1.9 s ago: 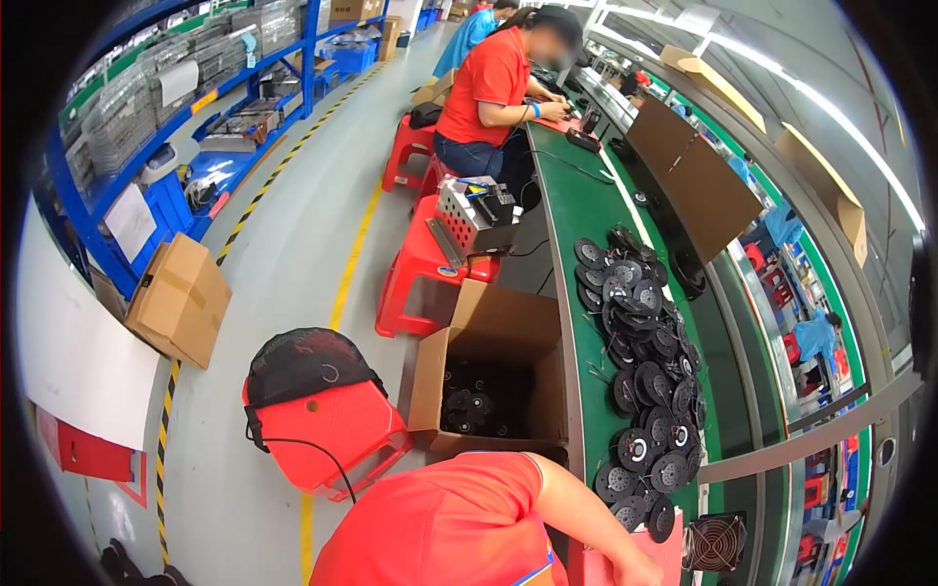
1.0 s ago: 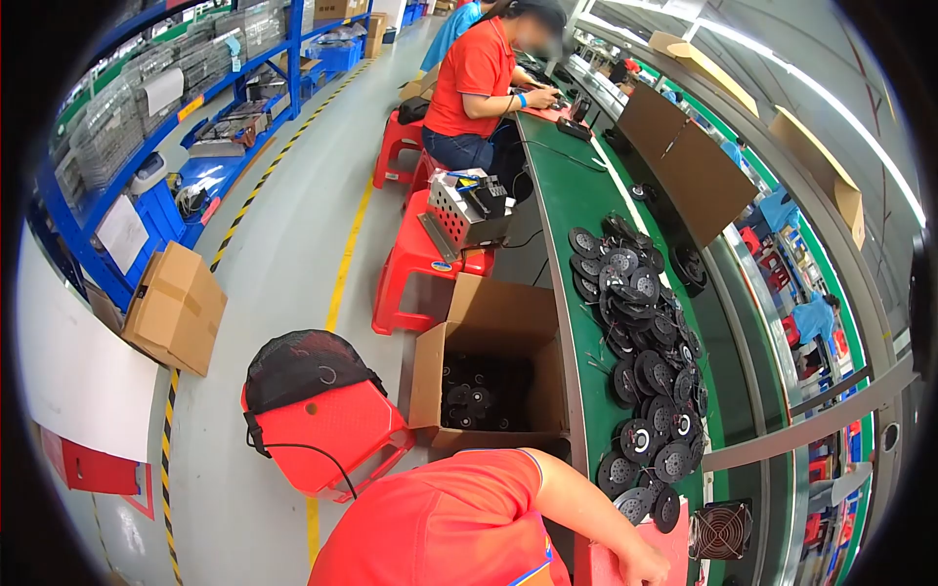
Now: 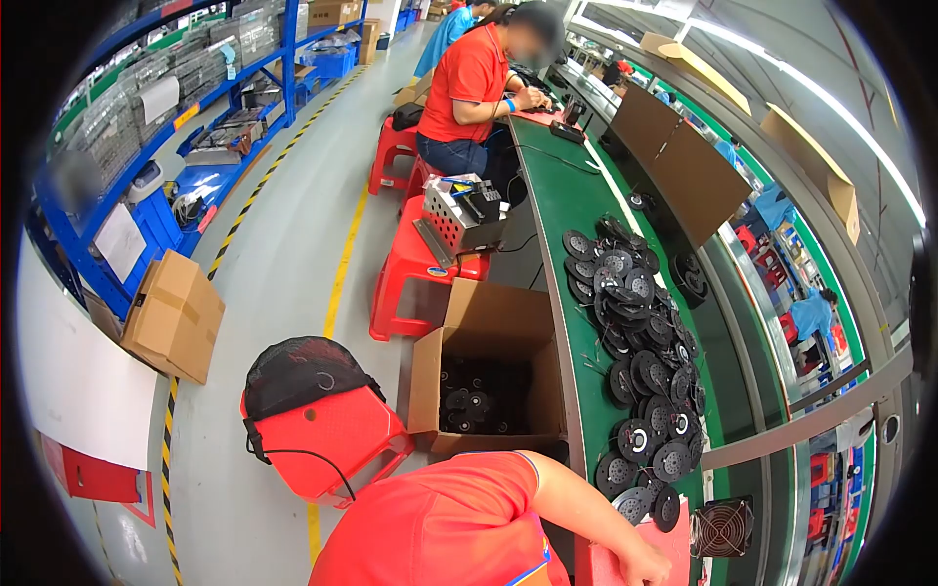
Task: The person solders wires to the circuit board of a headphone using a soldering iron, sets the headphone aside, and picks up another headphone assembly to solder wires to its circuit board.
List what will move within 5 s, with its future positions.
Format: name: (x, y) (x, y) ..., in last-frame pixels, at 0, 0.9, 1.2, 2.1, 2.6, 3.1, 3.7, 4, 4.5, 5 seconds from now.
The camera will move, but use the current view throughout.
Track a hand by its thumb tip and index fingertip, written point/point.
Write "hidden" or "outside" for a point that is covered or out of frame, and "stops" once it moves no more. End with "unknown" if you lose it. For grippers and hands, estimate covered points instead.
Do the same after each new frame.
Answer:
right hand: (699, 563)/(707, 551) (702, 575)/(709, 566) (696, 583)/(703, 576) outside outside outside outside outside outside outside

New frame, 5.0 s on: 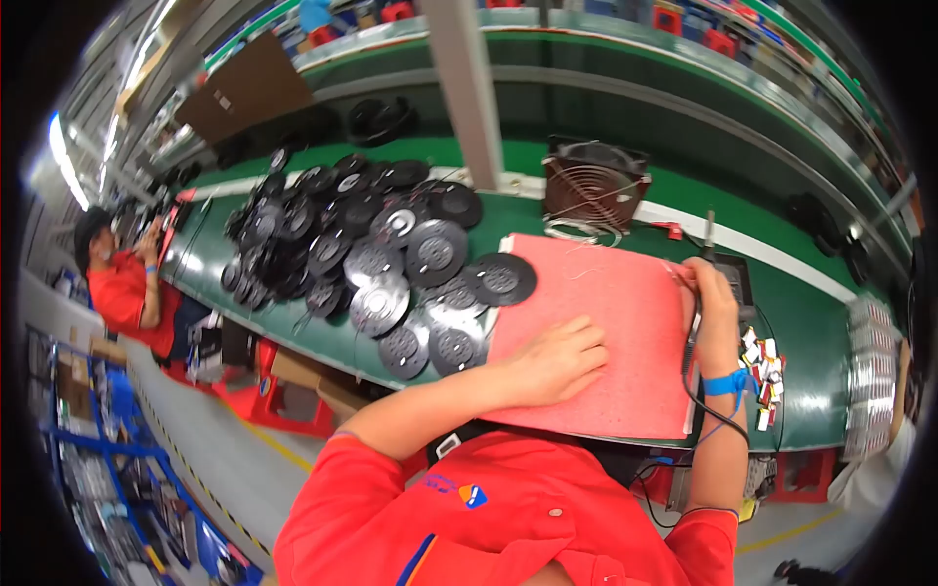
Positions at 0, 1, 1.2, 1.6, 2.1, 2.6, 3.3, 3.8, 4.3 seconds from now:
soldering iron: (702, 278) (674, 281) (674, 275) (672, 278) (675, 279) (684, 277) (690, 281) stops
left hand: (596, 374)/(599, 360) (332, 159)/(328, 159) (382, 166)/(383, 161) (488, 391)/(503, 343) (531, 389)/(549, 359) (556, 457)/(586, 444) (555, 435)/(577, 428) (553, 428)/(582, 420) (565, 422)/(587, 412)
right hand: (694, 290)/(691, 268) (666, 291)/(665, 279) (663, 292)/(665, 279) (663, 300)/(666, 280) (661, 305)/(663, 283) (666, 299)/(672, 280) stops

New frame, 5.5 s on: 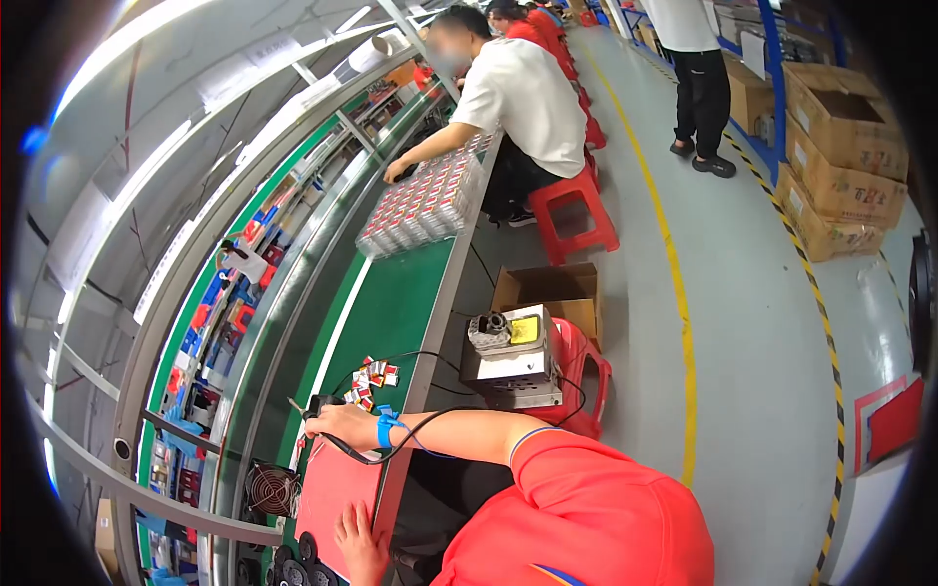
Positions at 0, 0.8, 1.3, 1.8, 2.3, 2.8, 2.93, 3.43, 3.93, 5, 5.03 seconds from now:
soldering iron: (318, 426) (318, 439) (318, 439) (317, 447) (328, 454) (339, 467) (340, 468) (320, 445) (323, 459) (339, 446) (319, 460)
left hand: (387, 538)/(361, 507) (388, 541)/(361, 511) (387, 541)/(361, 511) (385, 537)/(361, 511) (374, 545)/(353, 520) (371, 544)/(356, 527) (372, 545)/(363, 530) (399, 506)/(391, 487) (407, 499)/(404, 480) (361, 533)/(356, 530) (358, 534)/(353, 532)
right hand: (324, 438)/(312, 434) (324, 453)/(316, 450) (327, 456)/(313, 450) (327, 461)/(314, 458) (339, 463)/(327, 463) (349, 471)/(334, 476) (349, 471)/(335, 477) (334, 457)/(313, 457) (335, 469)/(320, 471) (355, 465)/(351, 461) (334, 474)/(324, 472)

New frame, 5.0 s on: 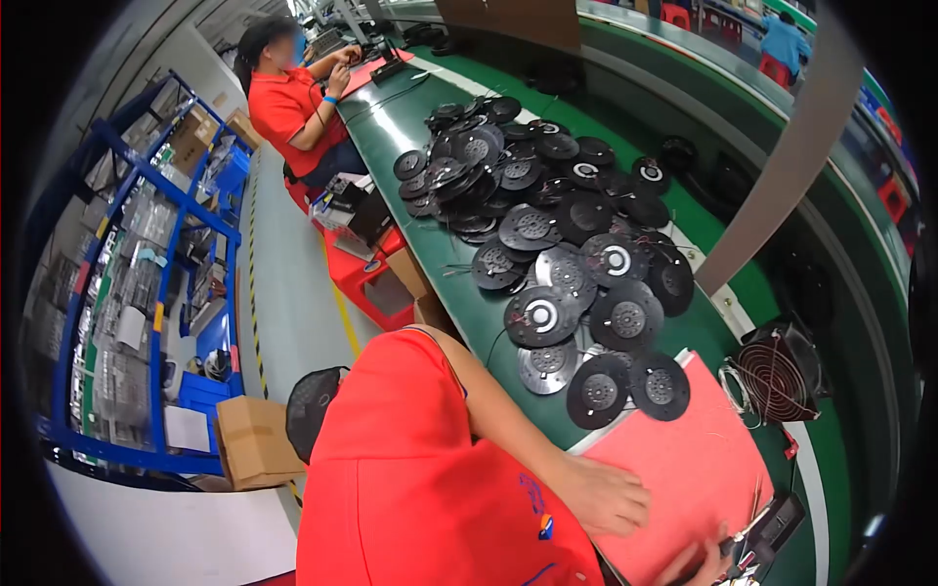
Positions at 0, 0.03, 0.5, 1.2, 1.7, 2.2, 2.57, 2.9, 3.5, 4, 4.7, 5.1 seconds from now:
soldering iron: (721, 551) (722, 551) (718, 565) (715, 566) (786, 543) (788, 508) (781, 497) (782, 500) (783, 507) (783, 532) (756, 521) (739, 506)
black headphone assembly: (554, 76) (554, 76) (554, 76) (554, 76) (554, 76) (554, 76) (554, 76) (564, 93) (583, 95) (545, 221) (653, 525) (650, 519)
left hand: (606, 535)/(617, 526) (606, 536)/(616, 526) (605, 537)/(609, 525) (623, 516)/(627, 510) (621, 202)/(620, 193) (555, 109)/(558, 93) (556, 111)/(560, 99) (546, 106)/(554, 95) (555, 93)/(555, 80) (524, 179)/(539, 153) (695, 483)/(709, 465) (660, 422)/(670, 408)
right hand: (689, 549)/(699, 545) (697, 546)/(710, 541) (701, 552)/(718, 547) (692, 560)/(707, 552) (766, 534)/(785, 520) (771, 499)/(784, 493) (758, 500)/(771, 490) (757, 506)/(773, 494) (759, 509)/(777, 503) (756, 529)/(771, 533) (734, 512)/(743, 511) (714, 505)/(723, 496)

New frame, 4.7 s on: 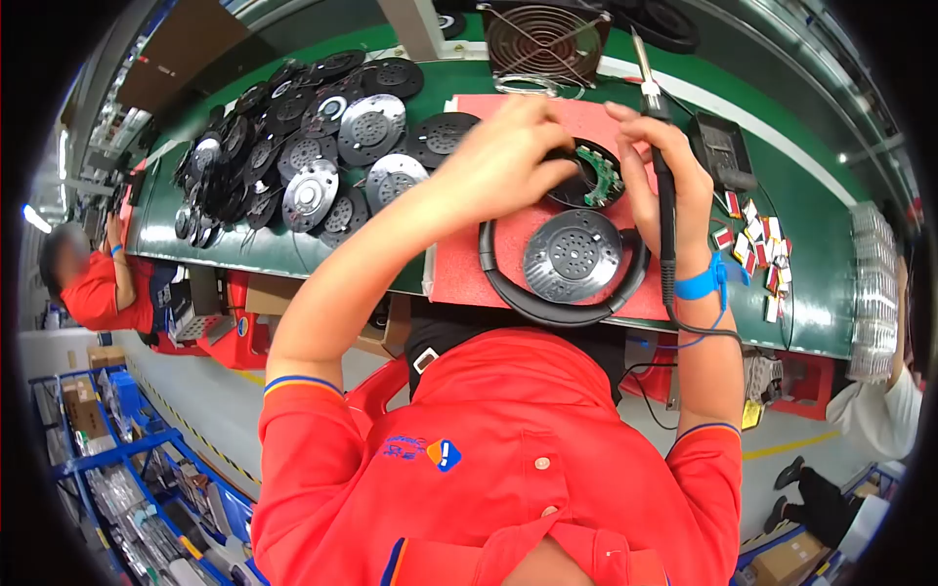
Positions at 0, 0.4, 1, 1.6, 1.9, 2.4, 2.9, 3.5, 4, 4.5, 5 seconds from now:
soldering iron: (658, 125) (626, 136) (620, 146) (598, 147) (650, 122) (667, 132) (633, 131) (648, 122) (636, 125) (687, 147) (668, 167)
black headphone assembly: (569, 237) (564, 237) (559, 238) (536, 240) (547, 249) stops
black speaker disc with wires: hidden hidden hidden (349, 224) (536, 251) (531, 236) (523, 229) (520, 230) stops
metal tweezers: (675, 152) (675, 152) (675, 152) (675, 152) (675, 152) (675, 152) (675, 152) (675, 152) (675, 152) (656, 136) (621, 166)
left hand: (564, 169)/(559, 145) (451, 151)/(447, 134) (368, 55)/(369, 52) (413, 135)/(415, 141) (587, 177)/(579, 183) (600, 160)/(601, 161) (585, 144)/(587, 146) (589, 151)/(589, 154) (582, 146)/(584, 148) (580, 142)/(581, 146) (565, 130)/(572, 137)
right hand: (628, 144)/(628, 127) (605, 163)/(596, 143) (603, 171)/(594, 155) (582, 175)/(570, 160) (615, 162)/(629, 135) (618, 160)/(634, 139) (599, 166)/(608, 141) (604, 156)/(619, 132) (595, 169)/(607, 136) (682, 172)/(672, 147) (650, 187)/(646, 177)

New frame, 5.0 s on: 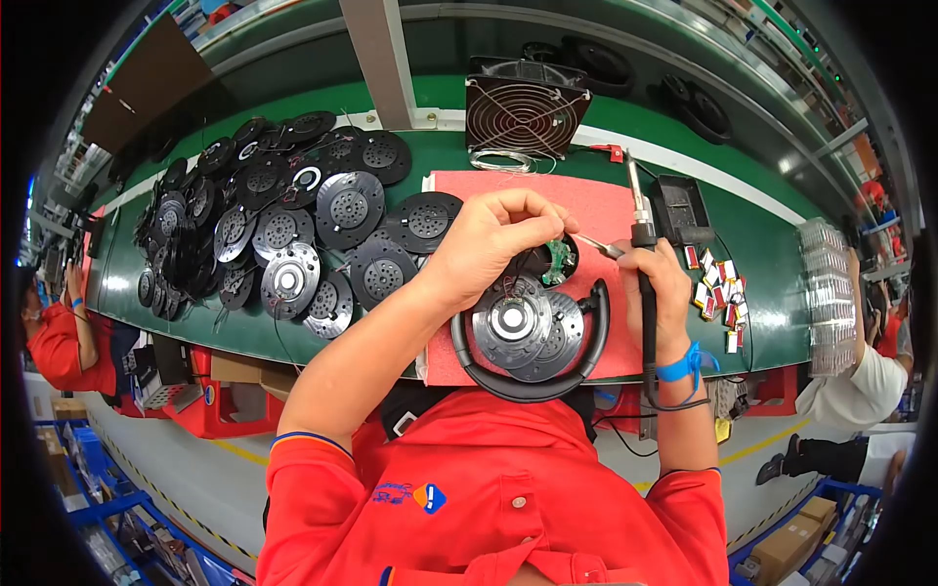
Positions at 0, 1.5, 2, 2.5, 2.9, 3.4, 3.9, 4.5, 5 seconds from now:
soldering iron: (643, 246) (641, 246) (638, 248) (623, 227) (674, 207) (621, 206) (616, 214) (580, 230) (625, 223)
black headphone assembly: (533, 324) (533, 324) (533, 324) (533, 324) (533, 324) (533, 324) (533, 324) (515, 320) (517, 321)
black speaker disc with wires: (511, 318) (510, 319) (511, 320) (513, 321) (503, 324) (505, 327) (508, 322) (485, 325) (483, 327)
metal tweezers: (601, 248) (595, 248) (595, 253) (585, 230) (637, 194) (657, 238) stops
left hand: (557, 223)/(562, 229) (556, 230)/(561, 233) (559, 235)/(563, 236) (548, 229)/(550, 229) (563, 239)/(565, 243) (561, 250)/(562, 248) (566, 240)/(564, 241) (521, 237)/(516, 231) (505, 246)/(504, 240)
right hand: (625, 263)/(625, 259) (612, 265)/(620, 260) (607, 267)/(616, 262) (592, 243)/(598, 239) (654, 218)/(659, 212) (579, 244)/(595, 224) (580, 248)/(594, 225) (561, 268)/(561, 243) (633, 264)/(624, 215)

